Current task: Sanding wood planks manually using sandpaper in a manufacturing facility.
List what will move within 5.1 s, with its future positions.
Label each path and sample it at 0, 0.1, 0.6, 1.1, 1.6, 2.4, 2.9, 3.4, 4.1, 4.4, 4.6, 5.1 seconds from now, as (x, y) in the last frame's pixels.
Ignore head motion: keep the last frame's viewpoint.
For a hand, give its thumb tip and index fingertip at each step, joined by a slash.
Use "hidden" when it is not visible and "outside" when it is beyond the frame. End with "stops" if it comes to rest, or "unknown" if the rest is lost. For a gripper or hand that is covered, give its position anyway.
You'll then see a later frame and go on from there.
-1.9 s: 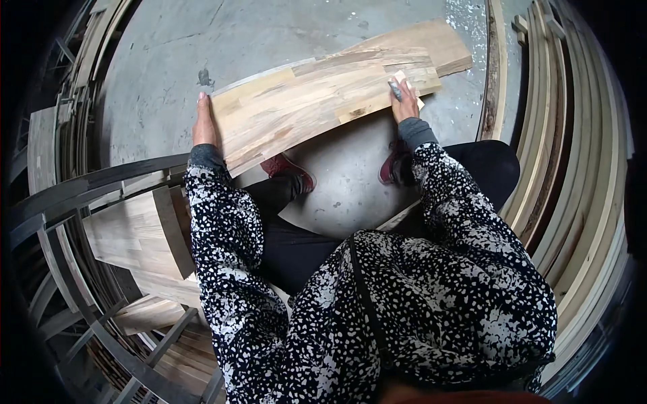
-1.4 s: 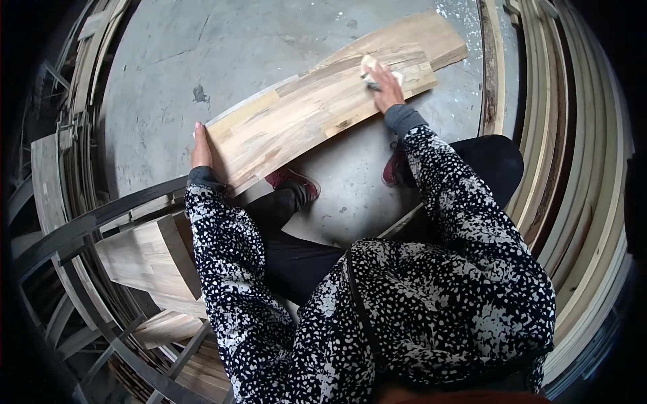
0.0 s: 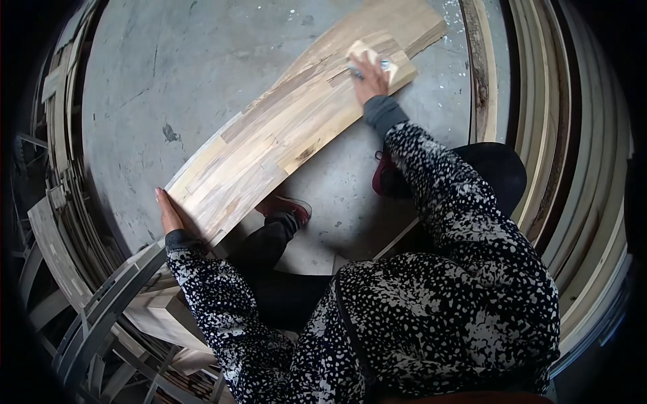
patchwork laminated wood plank: (286, 129) (286, 127) (287, 125) (284, 126) (283, 120) (276, 154) (283, 142) (291, 132) (291, 124) (299, 119) (288, 130) (275, 133)
sandpaper sheet: (370, 63) (317, 94) (403, 67) (329, 112) (247, 190) (185, 191) (187, 192) (379, 56) (408, 48) (205, 157) (230, 128) (376, 63)
left hand: (158, 191)/(172, 187) (158, 189)/(173, 186) (157, 180)/(172, 182) (156, 180)/(174, 177) (164, 173)/(175, 176) (194, 198)/(165, 191) (192, 196)/(161, 187) (181, 190)/(157, 184) (174, 198)/(151, 193) (175, 194)/(153, 186) (184, 195)/(154, 192) (208, 206)/(162, 201)
right hand: (349, 75)/(347, 56) (307, 117)/(296, 95) (385, 69)/(389, 57) (332, 127)/(317, 110) (266, 198)/(229, 202) (217, 201)/(166, 198) (216, 199)/(172, 192) (356, 59)/(355, 50) (384, 45)/(388, 42) (225, 180)/(181, 167) (255, 149)/(220, 132) (368, 86)/(362, 61)

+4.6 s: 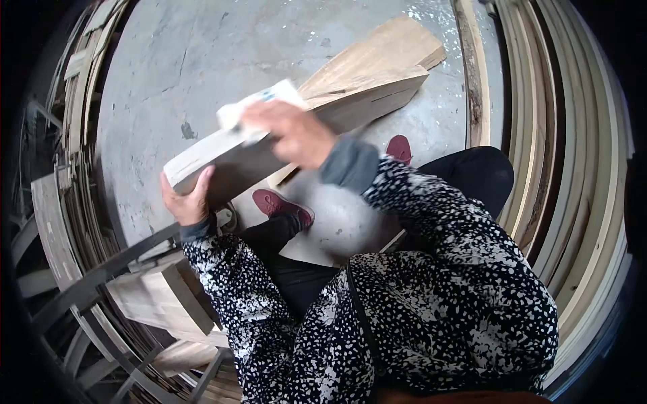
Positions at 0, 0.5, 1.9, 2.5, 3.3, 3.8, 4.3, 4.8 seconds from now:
patchwork laminated wood plank: (308, 121) (293, 127) (152, 206) (206, 295) (245, 326) (228, 316) (217, 331) (207, 329)
sandpaper sheet: (263, 109) (383, 79) (327, 143) (355, 185) (265, 294) (261, 319) (237, 315) (257, 158)
left hand: (208, 164)/(179, 156) (234, 168)/(191, 158) (188, 328)/(184, 283) (196, 370)/(186, 340) (210, 363)/(211, 347) (194, 345)/(202, 337) (271, 331)/(249, 345) (262, 339)/(241, 344)
right hand: (281, 131)/(255, 111) (376, 98)/(372, 77) (314, 155)/(310, 133) (347, 192)/(345, 181) (262, 298)/(257, 284) (267, 327)/(263, 318) (244, 320)/(240, 313) (269, 152)/(269, 141)

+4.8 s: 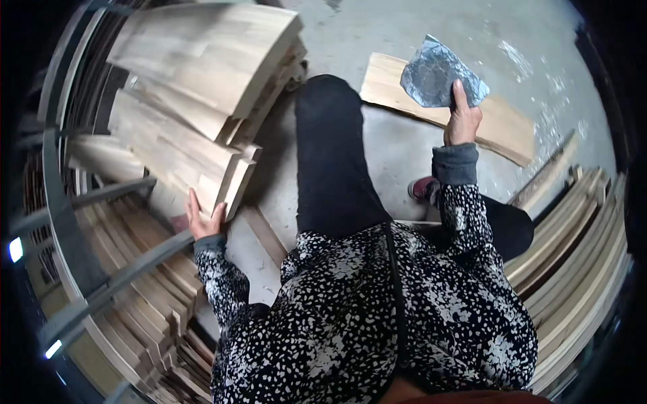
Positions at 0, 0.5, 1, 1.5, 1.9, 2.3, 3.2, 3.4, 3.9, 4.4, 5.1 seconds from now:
sandpaper sheet: (440, 77) (476, 119) (455, 116) (379, 47) (260, 32) (270, 32) (277, 36) (271, 38) (328, 1) (292, 21) (359, 21)
left hand: (220, 206)/(192, 191) (418, 59)/(421, 27) (167, 67)/(154, 58) (183, 130)/(180, 122) (143, 168)/(148, 166) (148, 162)/(154, 158) (136, 170)/(143, 163) (138, 166)/(148, 160) (160, 173)/(162, 167) (146, 227)/(131, 225) (134, 381)/(148, 388)
right hand: (459, 86)/(457, 80) (480, 119)/(483, 125) (462, 113)/(463, 112) (386, 51)/(384, 40) (253, 36)/(242, 28) (264, 39)/(250, 36) (275, 39)/(261, 41) (268, 43)/(253, 43) (311, 2)/outside (287, 26)/(269, 12) (344, 19)/(331, 5)

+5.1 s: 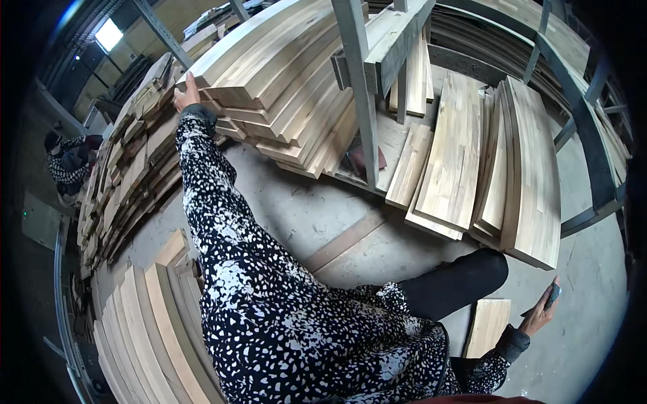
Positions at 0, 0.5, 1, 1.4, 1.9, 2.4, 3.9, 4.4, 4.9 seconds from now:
sandpaper sheet: (549, 297) (548, 302) (551, 302) (546, 302) (379, 220) (402, 250) outside outside (511, 378)
pale wood plank with yellow streak: (248, 38) (244, 39) (267, 41) (278, 36) (302, 118) (305, 147) (534, 360) (520, 363) (519, 354)
left hand: (193, 74)/(177, 88) (186, 71)/(191, 80) (252, 65)/(220, 57) (271, 78)/(268, 49) (319, 205)/(331, 166) (215, 142)/(222, 114) (594, 314)/(596, 306) (567, 310)/(566, 303) (569, 269)/(549, 286)
right hand: (550, 289)/(556, 278) (551, 294)/(558, 284) (556, 296)/(563, 285) (550, 294)/(556, 283) (410, 151)/(383, 143) (406, 214)/(404, 186) outside outside (501, 371)/(509, 370)

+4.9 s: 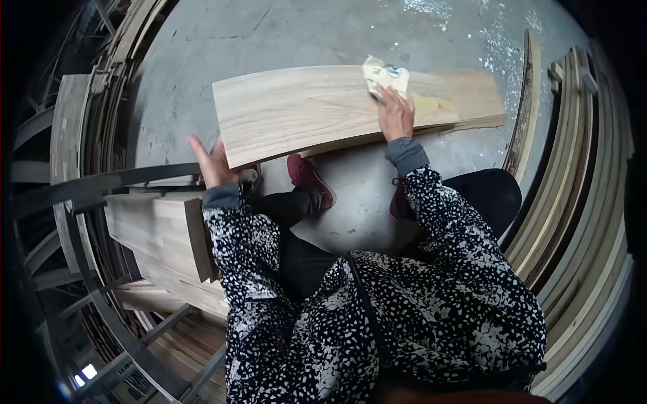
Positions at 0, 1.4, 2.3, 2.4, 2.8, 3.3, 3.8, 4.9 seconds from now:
sandpaper sheet: (385, 78) (264, 134) (261, 91) (291, 75) (237, 95) (266, 87) (388, 96) (417, 107)
left hand: (186, 141)/(233, 128) (221, 110)/(242, 117) (219, 111)/(238, 121) (220, 110)/(237, 121) (217, 113)/(241, 120) (224, 109)/(244, 117) (228, 104)/(242, 110) (225, 105)/(238, 108)
right hand: (379, 101)/(375, 88) (281, 162)/(255, 149) (267, 114)/(259, 91) (279, 101)/(273, 81) (247, 113)/(232, 102) (262, 110)/(248, 97) (365, 100)/(359, 89) (396, 115)/(391, 102)

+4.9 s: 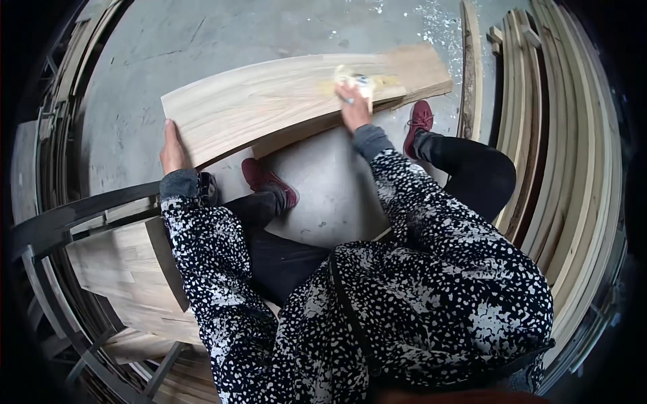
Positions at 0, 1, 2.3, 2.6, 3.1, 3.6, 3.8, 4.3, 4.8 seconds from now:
sandpaper sheet: (354, 86) (208, 114) (253, 110) (389, 80) (288, 99) (328, 83) (265, 119) (397, 82) (345, 79)
pale wood plank with yellow streak: (288, 98) (283, 99) (286, 100) (283, 102) (277, 105) (272, 103) (281, 103) (291, 95) (281, 91)
left hand: (165, 122)/(178, 126) (160, 134)/(175, 135) (153, 136)/(163, 139) (157, 132)/(166, 135) (147, 138)/(156, 142) (151, 133)/(163, 144) (161, 130)/(173, 140) (163, 127)/(175, 133) (171, 120)/(187, 129)
right hand: (335, 99)/(327, 88) (222, 137)/(198, 124) (269, 133)/(243, 121) (377, 88)/(372, 79) (293, 122)/(277, 106) (322, 108)/(318, 92) (284, 142)/(267, 127) (382, 92)/(385, 89) (342, 94)/(338, 83)

